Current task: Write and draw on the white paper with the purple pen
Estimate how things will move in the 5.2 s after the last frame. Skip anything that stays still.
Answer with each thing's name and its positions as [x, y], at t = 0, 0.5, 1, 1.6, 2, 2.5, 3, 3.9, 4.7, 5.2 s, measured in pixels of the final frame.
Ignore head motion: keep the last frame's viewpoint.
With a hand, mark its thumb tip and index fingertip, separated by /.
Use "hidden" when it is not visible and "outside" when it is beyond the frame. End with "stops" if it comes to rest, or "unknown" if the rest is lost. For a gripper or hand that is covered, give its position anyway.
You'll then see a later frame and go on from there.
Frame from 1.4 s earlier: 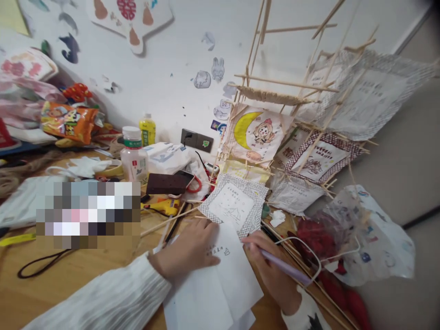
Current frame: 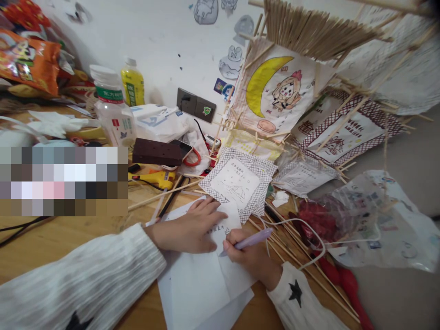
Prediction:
purple pen: [248, 241] [250, 241] [251, 239] [252, 239] [252, 239] [250, 238] [253, 232] [250, 245] stops
white paper sheets: [203, 270] [203, 270] [203, 270] [203, 270] [203, 270] [203, 272] [203, 273] [202, 281] stops
left hand: [211, 245]/[227, 219] [211, 246]/[227, 220] [210, 247]/[227, 219] [210, 247]/[226, 219] [211, 248]/[226, 219] [211, 248]/[226, 220] [210, 258]/[232, 233] [212, 263]/[233, 239] stops
right hand: [225, 242]/[237, 253] [226, 240]/[237, 251] [226, 241]/[236, 253] [227, 238]/[235, 251] [227, 238]/[236, 251] [227, 238]/[237, 251] [230, 235]/[236, 250] [225, 249]/[236, 260] stops

